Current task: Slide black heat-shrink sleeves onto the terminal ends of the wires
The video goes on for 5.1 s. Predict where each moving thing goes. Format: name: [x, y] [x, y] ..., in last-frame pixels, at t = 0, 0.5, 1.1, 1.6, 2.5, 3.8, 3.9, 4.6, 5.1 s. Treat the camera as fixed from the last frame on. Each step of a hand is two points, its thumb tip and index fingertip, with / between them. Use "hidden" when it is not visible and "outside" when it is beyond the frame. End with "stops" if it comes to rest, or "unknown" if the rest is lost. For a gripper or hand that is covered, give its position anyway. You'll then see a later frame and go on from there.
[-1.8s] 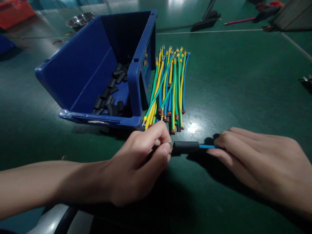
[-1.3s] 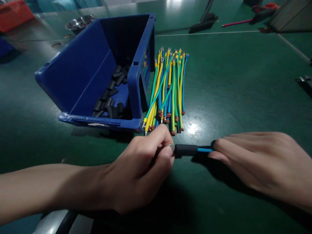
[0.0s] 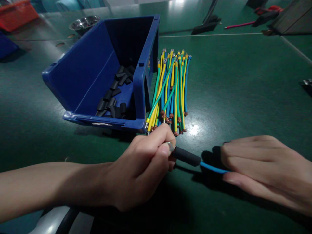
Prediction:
left hand: [173, 140]/[174, 162] [183, 157]/[180, 164] [183, 159]/[175, 177] [177, 146]/[164, 175] [179, 165]/[185, 148] [178, 161]/[181, 149] [178, 161]/[181, 150] [178, 162]/[181, 149] [179, 161]/[183, 147]
right hand: [222, 174]/[246, 183] [222, 147]/[217, 140] [224, 154]/[222, 149] [222, 148]/[214, 151] [217, 132]/[231, 137] [216, 128]/[227, 133] [214, 127]/[225, 131] [213, 130]/[219, 135] [213, 130]/[221, 137]

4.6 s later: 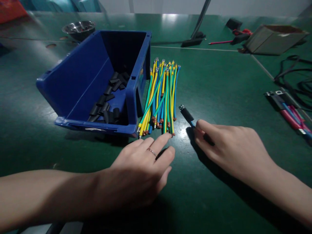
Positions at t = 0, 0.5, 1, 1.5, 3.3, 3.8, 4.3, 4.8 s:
blue wire with black sleeve: [195, 127] [194, 126] [207, 123] [229, 119] [269, 101] stops
left hand: [167, 164]/[170, 151] [168, 163]/[172, 150] [169, 163]/[172, 150] [168, 163]/[172, 150] [169, 165]/[173, 152] [167, 160]/[172, 149] [168, 158]/[170, 133] [168, 158]/[171, 132]
right hand: [197, 134]/[203, 138] [198, 134]/[205, 140] [206, 134]/[215, 139] [225, 128]/[236, 134] unknown

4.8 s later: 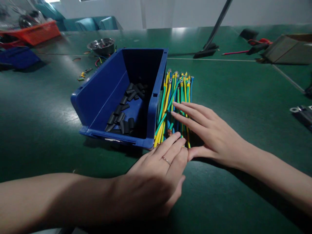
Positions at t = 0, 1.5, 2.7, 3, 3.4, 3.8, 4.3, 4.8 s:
green-yellow wire with ring terminal: hidden [186, 104] [181, 109] [181, 109] [190, 100] [208, 94] [210, 97] [207, 96]
left hand: [185, 176]/[188, 147] [181, 175]/[192, 153] [187, 182]/[190, 167] [187, 182]/[189, 164] [188, 182]/[189, 165] [187, 182]/[189, 166] [187, 182]/[190, 166] [184, 180]/[190, 164]
right hand: [185, 162]/[172, 115] [197, 120]/[195, 117] [188, 132]/[181, 129] [183, 137]/[174, 121] [212, 107]/[197, 106] [239, 90]/[224, 94] [203, 104]/[205, 102] [197, 115]/[196, 111]

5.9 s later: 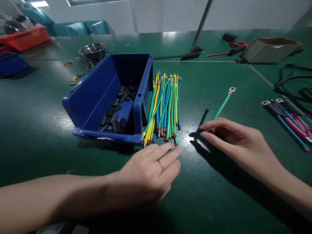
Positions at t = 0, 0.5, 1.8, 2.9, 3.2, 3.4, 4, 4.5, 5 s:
green-yellow wire with ring terminal: [218, 112] [206, 122] [176, 157] [183, 145] [185, 152] [187, 153] [191, 149] [192, 154] [194, 163]
left hand: [174, 174]/[179, 163] [174, 172]/[182, 155] [180, 162]/[179, 176] [167, 145]/[178, 163] [172, 157]/[185, 171] [179, 155]/[185, 178] [169, 152]/[175, 172] [167, 152]/[168, 171] [171, 155]/[170, 179]
right hand: [201, 135]/[200, 131] [203, 152]/[191, 147] [204, 154]/[208, 159] [218, 142]/[224, 170] [219, 141]/[225, 168] [220, 135]/[221, 160] [223, 134]/[219, 152] [210, 155]/[217, 161] [213, 166]/[226, 176]

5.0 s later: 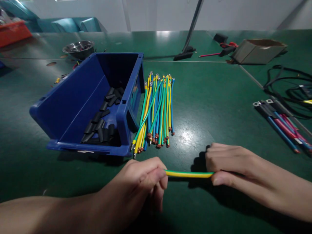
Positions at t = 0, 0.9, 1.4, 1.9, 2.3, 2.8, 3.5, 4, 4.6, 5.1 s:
green-yellow wire with ring terminal: [188, 174] [185, 196] [196, 156] [191, 159] [190, 159] [192, 157] [196, 159] [194, 169] [191, 168] [189, 172]
left hand: [163, 166]/[162, 195] [176, 198]/[163, 217] unknown
right hand: [208, 178]/[222, 187] [191, 201]/[194, 209] [199, 160]/[194, 163] [194, 161]/[190, 164] [194, 163]/[186, 162] [196, 161]/[188, 159] [200, 164]/[189, 157] [196, 173]/[186, 166] [199, 170]/[187, 167] [199, 174]/[186, 169]

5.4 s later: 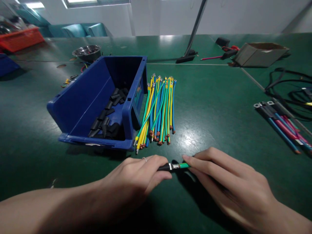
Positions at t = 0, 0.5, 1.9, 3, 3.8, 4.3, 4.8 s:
green-yellow wire with ring terminal: [188, 165] [188, 166] [183, 173] [197, 152] [196, 155] [199, 150] [198, 157]
black heat-shrink sleeve: [164, 168] [166, 174] [168, 174] [180, 150] [182, 154] [181, 150] [183, 156]
left hand: [159, 173]/[167, 173] [158, 179]/[165, 181] [162, 183]/[175, 170] [160, 177]/[169, 148] [158, 173]/[168, 150] [171, 145]/[170, 166] [173, 153]/[168, 178]
right hand: [197, 170]/[184, 165] [197, 170]/[187, 168] [194, 177]/[181, 174] [205, 155]/[196, 154] [204, 157]/[193, 154] [204, 153]/[190, 145] [199, 158]/[189, 154]

